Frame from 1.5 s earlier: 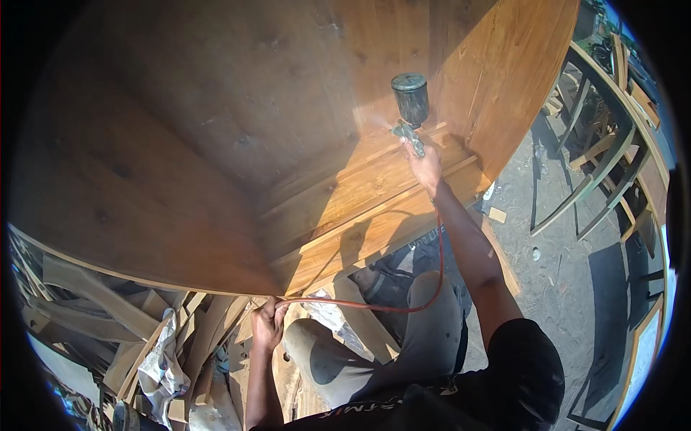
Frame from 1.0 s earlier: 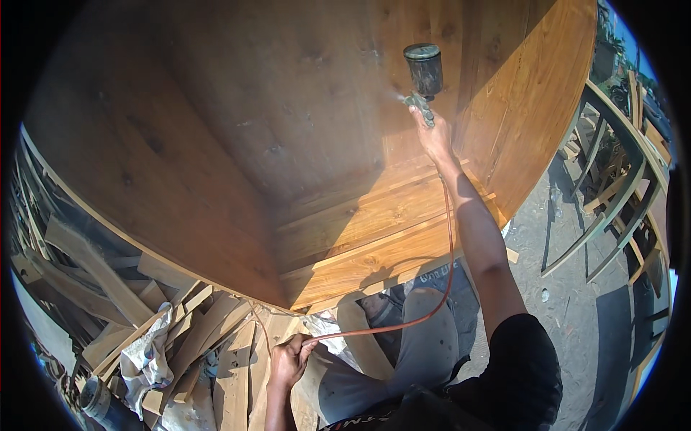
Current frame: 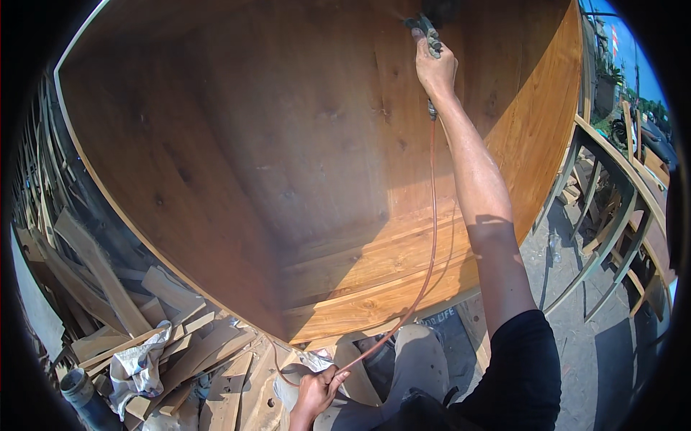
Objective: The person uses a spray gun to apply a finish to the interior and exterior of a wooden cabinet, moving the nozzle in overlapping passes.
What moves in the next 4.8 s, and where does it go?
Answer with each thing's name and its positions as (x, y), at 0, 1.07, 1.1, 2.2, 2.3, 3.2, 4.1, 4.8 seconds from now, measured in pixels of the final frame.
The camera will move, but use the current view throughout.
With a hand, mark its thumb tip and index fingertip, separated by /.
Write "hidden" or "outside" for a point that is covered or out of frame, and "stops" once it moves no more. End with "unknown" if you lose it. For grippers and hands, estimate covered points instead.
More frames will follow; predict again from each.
spray gun with paint cup: (430, 30) (429, 198) (430, 200) (418, 72) (416, 57) (409, 68) (414, 200) (405, 174)
red air hose: (425, 286) (434, 360) (435, 360) (432, 317) (430, 306) (416, 311) (424, 366) (426, 362)
left hand: (347, 373)/(338, 377) (328, 387)/(317, 392) (329, 387)/(318, 392) (335, 380)/(326, 384) (335, 379)/(326, 383) (325, 381)/(316, 387) (317, 389)/(308, 395) (324, 386)/(318, 386)
right hand: (413, 34)/(420, 53) (420, 213)/(424, 219) (420, 215)/(424, 222) (402, 84)/(413, 100) (401, 67)/(413, 84) (393, 79)/(404, 96) (404, 216)/(410, 223) (397, 195)/(404, 201)

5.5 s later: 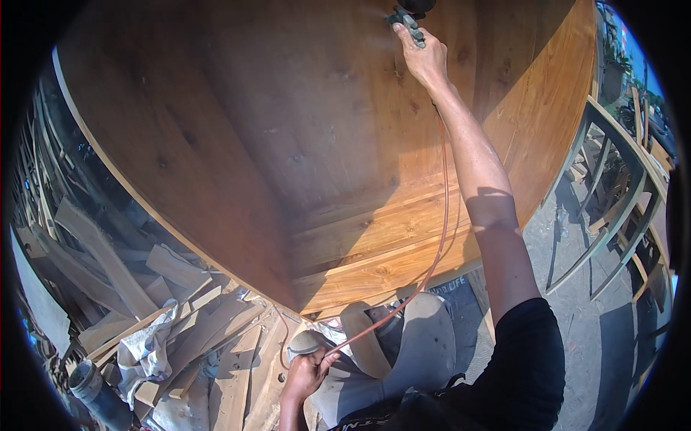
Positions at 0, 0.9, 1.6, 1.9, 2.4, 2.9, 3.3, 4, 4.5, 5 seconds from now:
spray gun with paint cup: (409, 18) (407, 20) (417, 137) (412, 170) (405, 162) (395, 60) outside outside (386, 89) (394, 155)
red air hose: (431, 272) (430, 271) (437, 326) (433, 332) (437, 334) (437, 292) (418, 248) (396, 255) (417, 310) (422, 333)
left hand: (338, 356)/(330, 358) (332, 358)/(327, 360) (323, 362)/(312, 370) (325, 365)/(313, 372) (329, 361)/(321, 364) (330, 360)/(322, 362) (330, 355)/(323, 356) (322, 357)/(319, 358) (312, 360)/(305, 368) (317, 365)/(308, 374)
right hand: (393, 26)/(407, 47) (389, 28)/(403, 50) (407, 155)/(413, 164) (403, 187)/(410, 196) (398, 180)/(406, 187) (383, 85)/(396, 101) (365, 9)/(379, 26) (347, 7)/(364, 24) (374, 111)/(388, 124) (384, 175)/(393, 183)

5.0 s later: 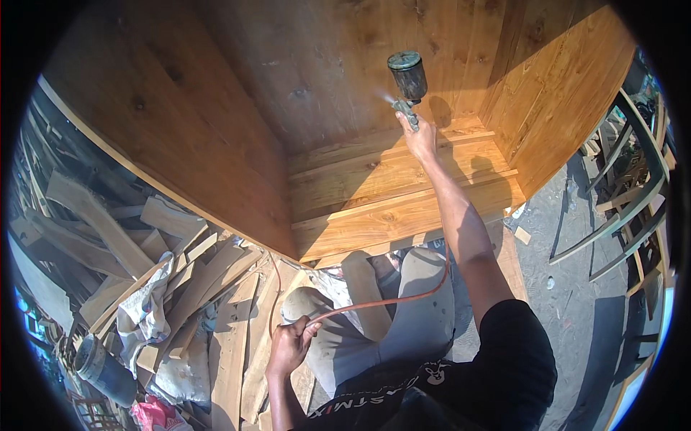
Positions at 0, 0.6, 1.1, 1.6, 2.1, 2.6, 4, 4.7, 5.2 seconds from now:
spray gun with paint cup: (410, 94) (405, 123) (398, 59) outside outside outside (387, 124) (371, 44) outside
red air hose: (432, 292) (435, 301) (442, 290) (436, 251) (403, 203) (414, 215) (410, 293) (424, 286) (411, 226)
left hand: (319, 324)/(309, 333) (329, 326)/(321, 330) (329, 323)/(320, 326) (323, 320)/(315, 326) (326, 312)/(322, 312) (321, 312)/(315, 318) (316, 326)/(308, 334) (315, 320)/(308, 327) (313, 316)/(307, 323)
right hand: (398, 114)/(406, 124) (395, 139)/(403, 151) (388, 83)/(402, 93) outside/(389, 15) outside outside (378, 142)/(388, 150) (360, 70)/(376, 79) outside

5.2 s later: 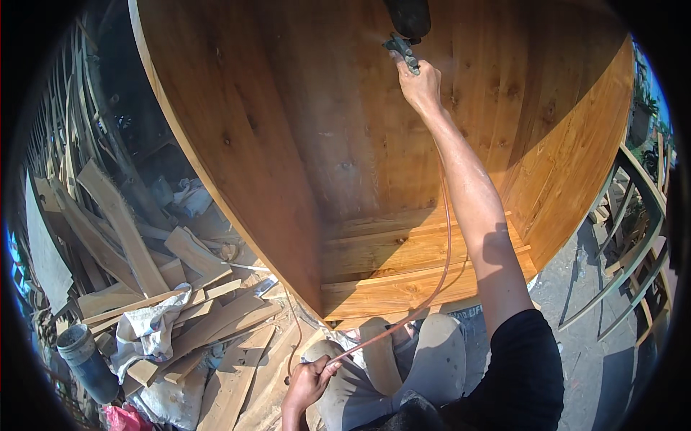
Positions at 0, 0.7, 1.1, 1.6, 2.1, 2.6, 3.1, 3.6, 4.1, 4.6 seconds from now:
spray gun with paint cup: (406, 37) (410, 24) (403, 69) (408, 142) (406, 190) (410, 199) (428, 125) (449, 161) (422, 208) (418, 208)
red air hose: (441, 287) (426, 267) (441, 305) (438, 343) (426, 354) (420, 359) (451, 339) (450, 346) (426, 358) (417, 358)
left hand: (339, 364)/(330, 371) (343, 360)/(335, 363) (338, 366)/(328, 373) (335, 371)/(325, 379) (339, 374)/(327, 381) (338, 374)/(329, 383) (348, 369)/(338, 376) (347, 372)/(336, 378) (361, 371)/(351, 375) (357, 373)/(348, 377)
right hand: (390, 57)/(405, 73) (391, 8)/(382, 7) (388, 83)/(402, 100) (398, 164)/(408, 173) (398, 208)/(408, 217) (402, 217)/(410, 224) (418, 149)/(425, 160) (438, 180)/(441, 189) (412, 224)/(418, 231) (408, 224)/(413, 236)

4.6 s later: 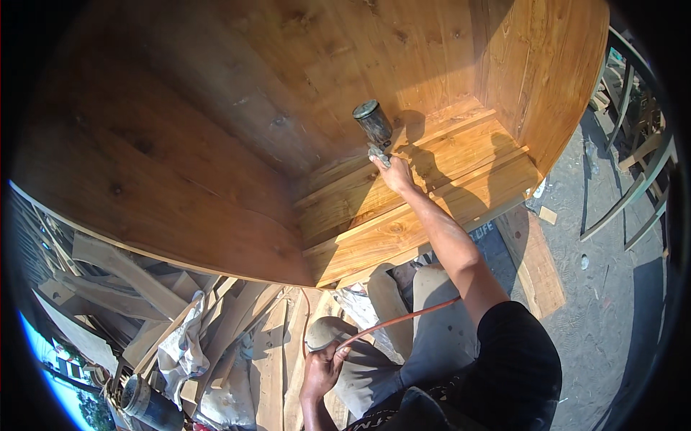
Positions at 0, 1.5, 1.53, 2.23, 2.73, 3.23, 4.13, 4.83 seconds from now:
spray gun with paint cup: (377, 136) (433, 109) (432, 103) outside (450, 9) (454, 96) (456, 10) outside
red air hose: (416, 314) (461, 307) (463, 305) (508, 228) (515, 247) (498, 283) (518, 241) (503, 165)
left hand: (348, 349)/(343, 353) (364, 335)/(359, 335) (365, 334)/(360, 334) (388, 316)/(378, 323) (390, 317)/(378, 326) (394, 321)/(383, 329) (401, 314)/(389, 324) (401, 300)/(392, 308)
right hand: (370, 158)/(383, 168) (428, 133)/(436, 137) (427, 127)/(436, 131) outside (440, 27)/(453, 43) (449, 115)/(457, 124) (447, 23)/(461, 38) outside

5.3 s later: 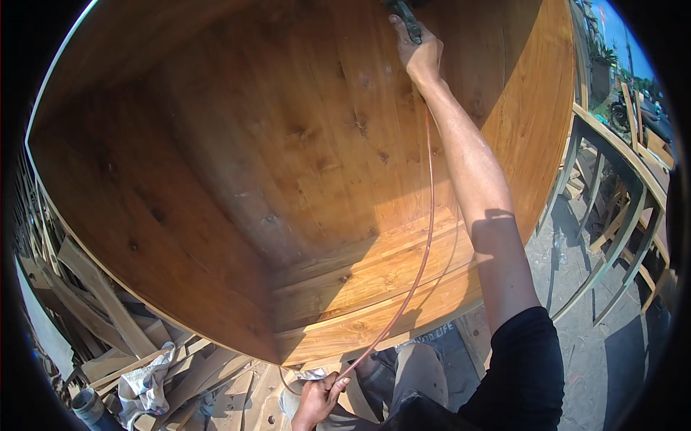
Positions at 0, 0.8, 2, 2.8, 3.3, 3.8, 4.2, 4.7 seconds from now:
spray gun with paint cup: (405, 15) (394, 23) (468, 86) (463, 186) (452, 207) (450, 149) (452, 110) (425, 133)
red air hose: (421, 269) (434, 293) (465, 322) (459, 357) (454, 366) (456, 342) (453, 318) (452, 338)
left hand: (346, 381)/(341, 385) (341, 386)/(334, 390) (346, 391)/(337, 397) stops
right hand: (391, 22)/(402, 35) (379, 39)/(396, 57) (456, 99)/(464, 115) (455, 204)/(460, 207) (445, 223)/(449, 224) (441, 166)/(450, 178) (441, 112)/(449, 125) (417, 150)/(425, 160)

